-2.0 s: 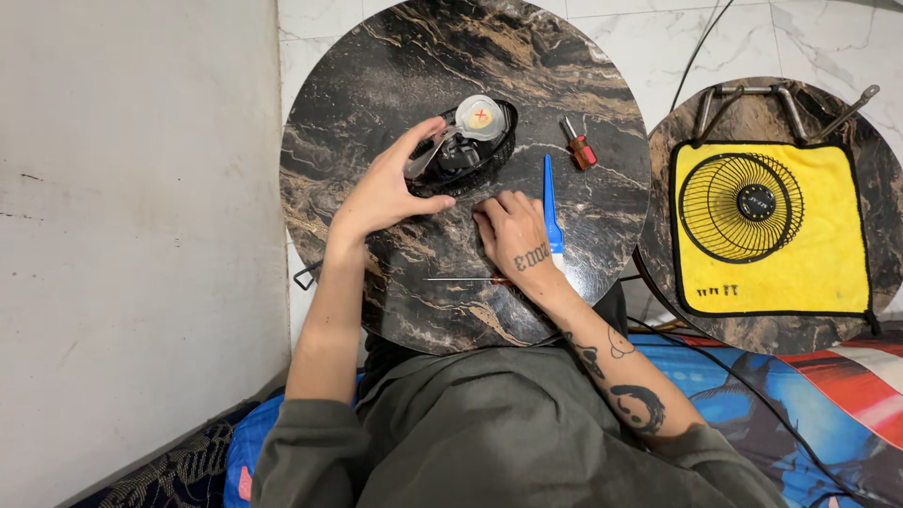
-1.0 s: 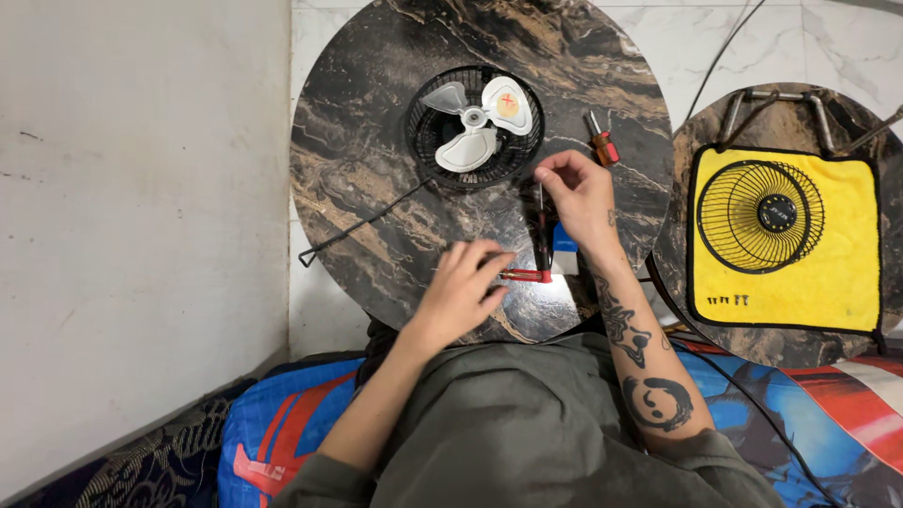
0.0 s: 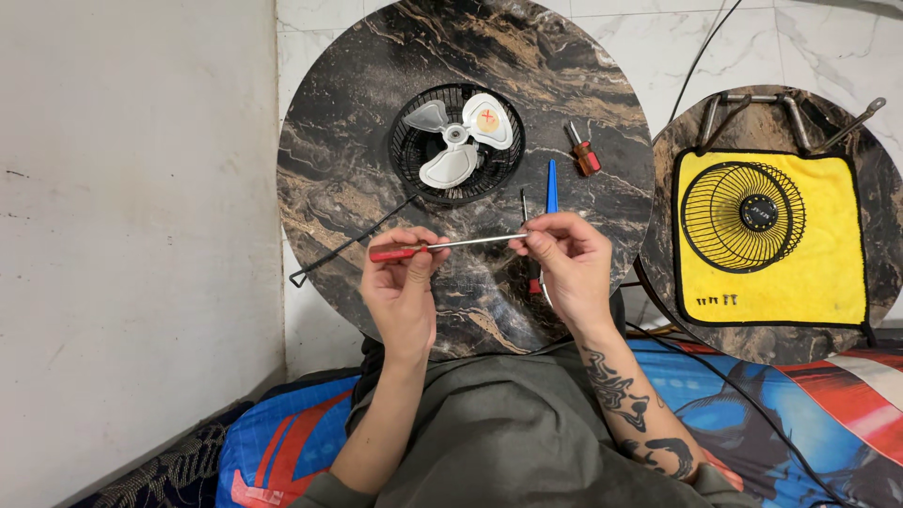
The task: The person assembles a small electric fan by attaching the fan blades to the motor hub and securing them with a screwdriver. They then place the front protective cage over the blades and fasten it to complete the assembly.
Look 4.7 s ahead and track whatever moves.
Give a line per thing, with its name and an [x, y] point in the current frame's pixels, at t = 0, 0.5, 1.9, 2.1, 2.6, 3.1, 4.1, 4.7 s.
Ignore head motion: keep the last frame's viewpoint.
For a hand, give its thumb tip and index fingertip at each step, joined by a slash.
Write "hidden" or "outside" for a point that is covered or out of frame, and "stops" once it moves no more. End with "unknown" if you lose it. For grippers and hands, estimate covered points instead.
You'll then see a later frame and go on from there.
black fan rear cage with motor: [456, 144] [456, 144] [456, 144] [456, 144] [456, 144] [463, 151] [486, 190] [485, 188]
silver three-blade fan propeller: [456, 135] [456, 135] [456, 135] [456, 135] [456, 135] [467, 139] [485, 163] [484, 164]
long thin red-handled screwdriver: [440, 246] [445, 248] [499, 247] [521, 251] [569, 240] [546, 226] [550, 229] [538, 216]
left hand: [426, 252]/[412, 237] [434, 255]/[420, 242] [483, 262]/[480, 249] [504, 265]/[504, 251] [493, 249]/[458, 164] [463, 221]/[467, 132] [457, 236]/[454, 139] [455, 235]/[458, 139]
right hand: [534, 236]/[532, 225] [536, 241]/[535, 230] [499, 266]/[496, 242] [515, 258]/[504, 253] [564, 246]/[553, 246] [554, 248]/[539, 237] [561, 240]/[562, 226] [543, 222]/[544, 208]

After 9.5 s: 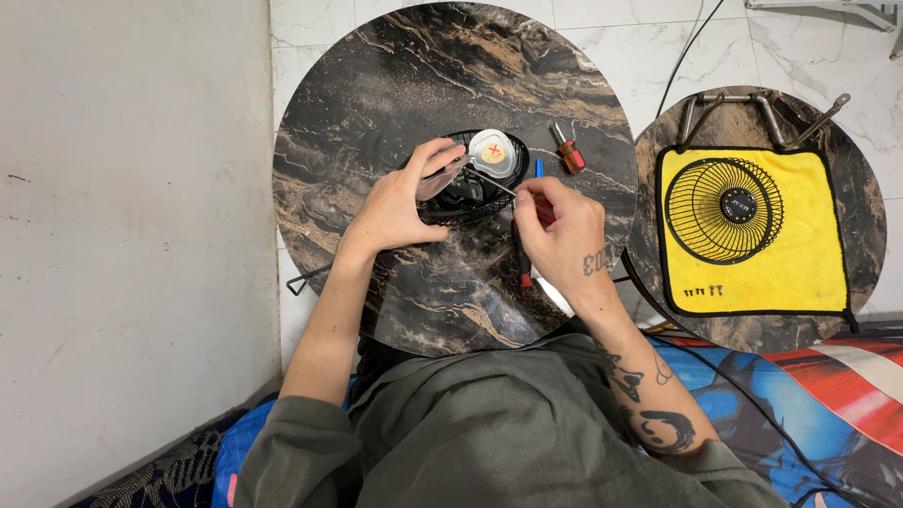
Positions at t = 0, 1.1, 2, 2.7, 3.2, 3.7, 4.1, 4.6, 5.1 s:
silver three-blade fan propeller: [468, 162] [472, 163] [472, 166] [471, 175] [475, 178] [463, 148] [306, 235] [311, 282] [351, 278]
long thin red-handled screwdriver: [518, 196] [518, 197] [529, 201] [569, 212] [508, 194] [540, 216] [496, 269] [493, 261] [472, 247]
left hand: [444, 232]/[448, 140] [447, 232]/[453, 142] [446, 236]/[456, 147] [479, 197]/[463, 164] [474, 173]/[462, 175] [459, 143]/[456, 137] [304, 243]/[323, 220] [314, 282]/[333, 279] [356, 284]/[375, 278]
right hand: [523, 193]/[523, 188] [519, 195]/[524, 189] [539, 202]/[539, 196] [576, 216]/[568, 208] [526, 218]/[511, 206] [542, 221]/[531, 209] [503, 277]/[498, 262] [407, 267]/[398, 244] [453, 278]/[451, 263]

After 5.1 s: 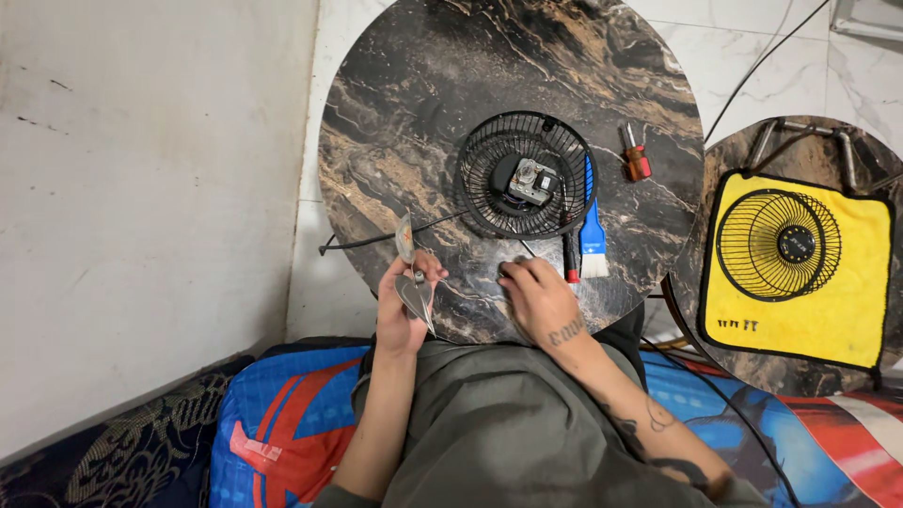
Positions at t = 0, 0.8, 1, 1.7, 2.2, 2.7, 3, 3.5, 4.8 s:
silver three-blade fan propeller: [413, 275] [476, 278] [466, 283] [466, 283] [466, 283] [466, 283] [466, 283] [466, 283] [495, 272]
long thin red-handled screwdriver: [533, 255] [584, 297] [582, 302] [589, 284] [594, 284] [597, 293] [606, 308] [573, 291] [585, 341]
left hand: [406, 274]/[423, 268] [477, 266]/[468, 247] [514, 285]/[521, 270] [530, 274]/[532, 266] [531, 272]/[537, 262] [533, 284]/[534, 273] [534, 298]/[538, 290] [496, 307]/[475, 236] [483, 295]/[486, 274]
right hand: [502, 281]/[504, 265] [605, 304]/[611, 302] [591, 309]/[597, 302] [591, 289]/[596, 282] [597, 286]/[605, 279] [603, 294]/[614, 286] [616, 304]/[625, 298] [578, 293]/[581, 289] [596, 350]/[595, 335]

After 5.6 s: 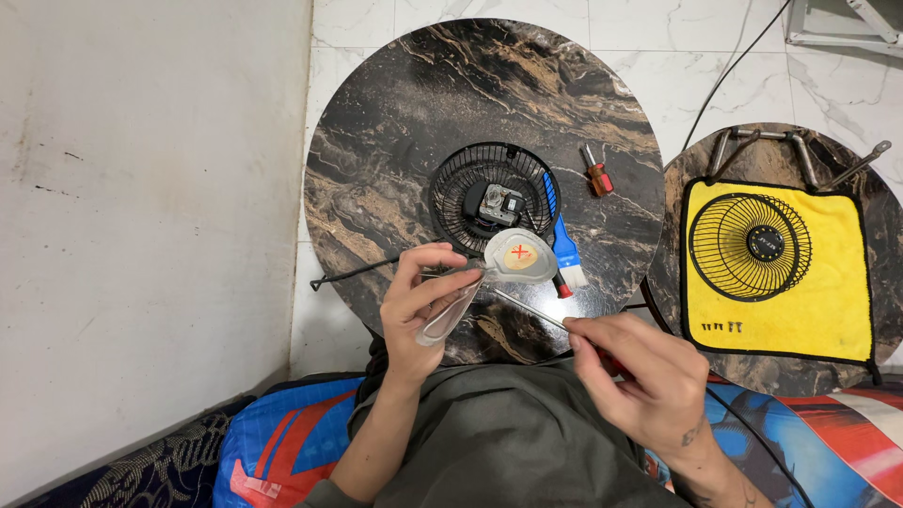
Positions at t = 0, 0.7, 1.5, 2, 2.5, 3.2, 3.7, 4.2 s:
long thin red-handled screwdriver: [563, 327] [563, 328] [572, 315] [573, 301] [574, 293] [562, 282] [577, 290] [571, 284]
left hand: [480, 294]/[477, 272] [483, 297]/[480, 273] [478, 294]/[488, 273] [479, 291]/[489, 272] [475, 288]/[487, 269] [468, 290]/[482, 265] [468, 300]/[477, 272] [461, 296]/[474, 273]
right hand: [577, 336]/[576, 320] [578, 336]/[574, 320] [581, 329]/[583, 313] [590, 316]/[595, 299] [589, 304]/[598, 290] [610, 301]/[587, 278] [606, 307]/[604, 290] [602, 294]/[590, 273]

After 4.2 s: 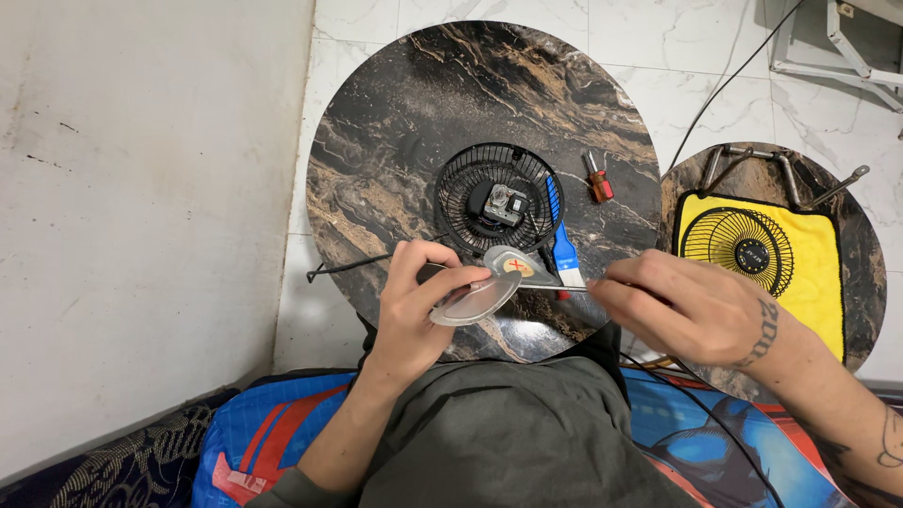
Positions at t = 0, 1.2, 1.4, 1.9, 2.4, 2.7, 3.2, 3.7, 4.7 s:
silver three-blade fan propeller: [494, 281] [502, 287] [505, 290] [491, 282] [485, 278] [489, 281] [493, 288] [497, 284] [520, 187]
long thin red-handled screwdriver: [581, 289] [582, 306] [585, 307] [594, 298] [584, 291] [592, 289] [602, 295] [594, 301] [507, 300]
left hand: [468, 296]/[485, 273] [483, 300]/[497, 279] [483, 299]/[498, 279] [471, 293]/[485, 272] [472, 291]/[481, 270] [471, 295]/[484, 274] [470, 297]/[482, 275] [473, 291]/[485, 272] [487, 194]/[510, 179]
right hand: [611, 300]/[602, 279] [638, 321]/[600, 289] [620, 317]/[595, 291] [607, 314]/[607, 295] [624, 304]/[606, 286] [645, 299]/[618, 270] [609, 314]/[614, 291] [613, 319]/[611, 290] [522, 318]/[516, 297]

